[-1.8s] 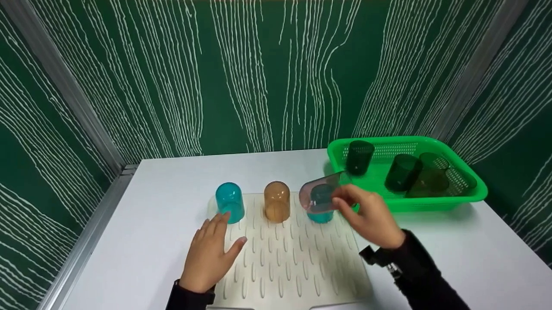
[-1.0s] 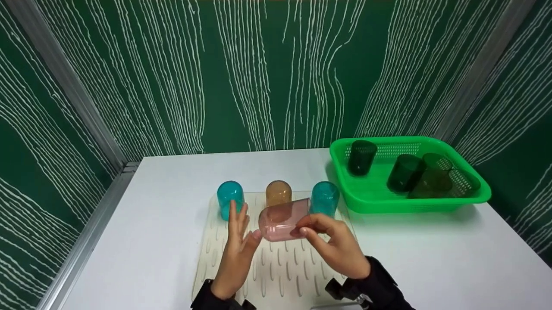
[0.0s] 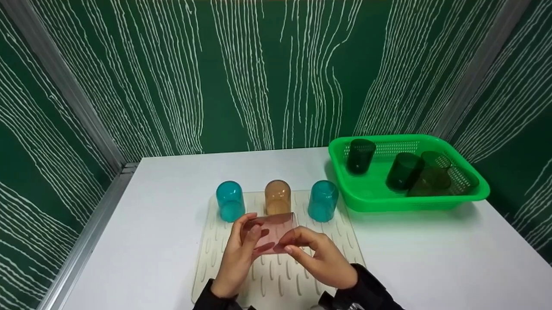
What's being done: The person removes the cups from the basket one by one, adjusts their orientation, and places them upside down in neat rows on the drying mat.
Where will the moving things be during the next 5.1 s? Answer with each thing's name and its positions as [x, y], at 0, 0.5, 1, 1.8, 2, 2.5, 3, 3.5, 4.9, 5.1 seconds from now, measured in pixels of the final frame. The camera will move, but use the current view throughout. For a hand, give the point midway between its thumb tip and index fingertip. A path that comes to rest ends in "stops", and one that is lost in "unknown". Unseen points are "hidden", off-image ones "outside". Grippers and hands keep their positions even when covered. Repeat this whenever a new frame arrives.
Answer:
pink translucent cup: [269, 233] [247, 224] [224, 223] [226, 234] stops
left hand: [268, 216] [249, 211] [235, 212] [243, 220] [246, 221] [248, 221] [248, 220] [234, 218] [228, 222] unknown
right hand: [294, 245] [308, 233] [328, 215] [336, 216] [337, 216] [340, 214] [341, 214] [366, 189] [428, 180] [430, 189]

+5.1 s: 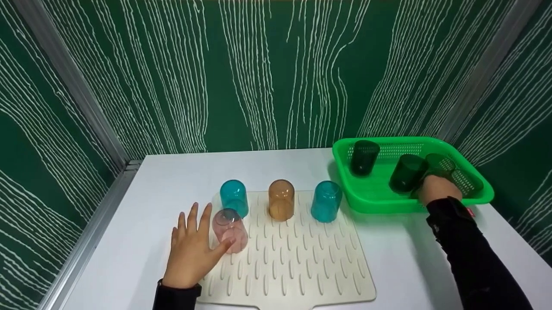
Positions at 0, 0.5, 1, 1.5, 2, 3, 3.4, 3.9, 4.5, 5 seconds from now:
amber translucent cup: [431, 185] [429, 185] [420, 183] [386, 175] [345, 190] [283, 231] stops
right hand: [434, 192] [433, 190] [433, 178] [400, 174] [364, 194] [309, 241] [307, 243] [315, 238] [351, 207] [363, 200]

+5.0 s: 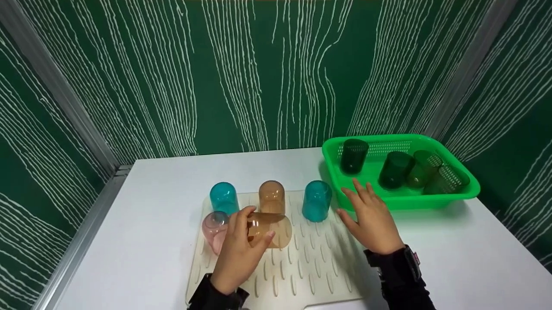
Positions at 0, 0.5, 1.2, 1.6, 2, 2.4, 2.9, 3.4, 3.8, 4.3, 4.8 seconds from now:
left hand: [277, 217] [290, 221] [302, 221] [301, 218] [291, 214] [258, 210] [226, 215] [219, 216] stops

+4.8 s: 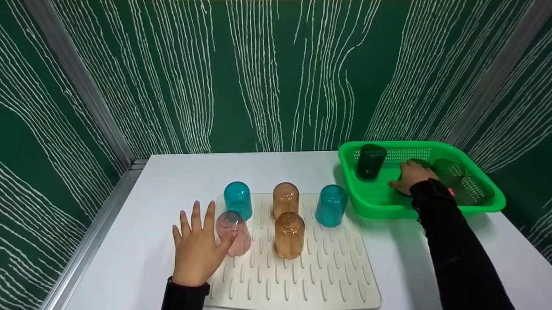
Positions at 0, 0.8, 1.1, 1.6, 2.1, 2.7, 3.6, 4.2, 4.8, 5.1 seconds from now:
dark gray translucent cup: [414, 177] [412, 182] [411, 185] [399, 168] [373, 178] [344, 201] [291, 235] [289, 236] [304, 259] [303, 261]
right hand: [406, 171] [417, 188] [418, 187] [412, 166] [395, 185] [367, 207] [316, 247] [328, 240] [318, 243] [311, 248]

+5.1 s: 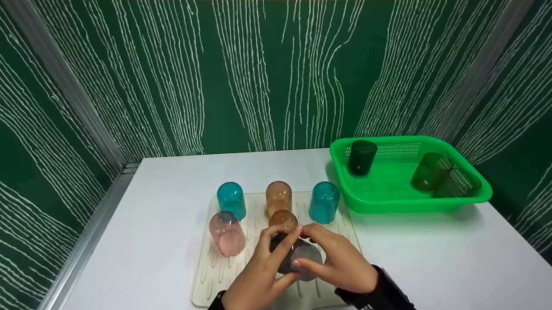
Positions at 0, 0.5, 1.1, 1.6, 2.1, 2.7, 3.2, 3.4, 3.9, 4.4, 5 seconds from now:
dark gray translucent cup: [296, 257] [297, 258] [302, 258] [321, 242] [326, 235] [332, 231] stops
left hand: [313, 247] [310, 245] [315, 246] [335, 229] [347, 225] [355, 226] [350, 222] [341, 221] [285, 210] [244, 213] [229, 217]
right hand: [303, 244] [302, 246] [306, 245] [333, 226] [355, 211] [357, 210] [358, 209] [358, 210] [356, 213] [357, 211] [377, 189]

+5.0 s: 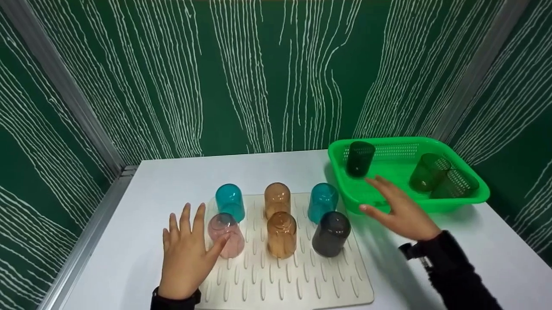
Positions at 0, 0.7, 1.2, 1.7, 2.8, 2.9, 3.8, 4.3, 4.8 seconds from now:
pink translucent cup: [455, 184] [455, 184] [456, 183] [449, 183] [388, 158] [379, 160] [324, 196] [308, 213] [283, 233]
left hand: [227, 219] [223, 219] [223, 218] [223, 218] [230, 211] [230, 210] [244, 213] [265, 217] [275, 220]
right hand: [375, 190] [440, 169] [449, 189] [447, 193] [407, 162] [399, 166] [349, 202] [333, 222] [312, 242]

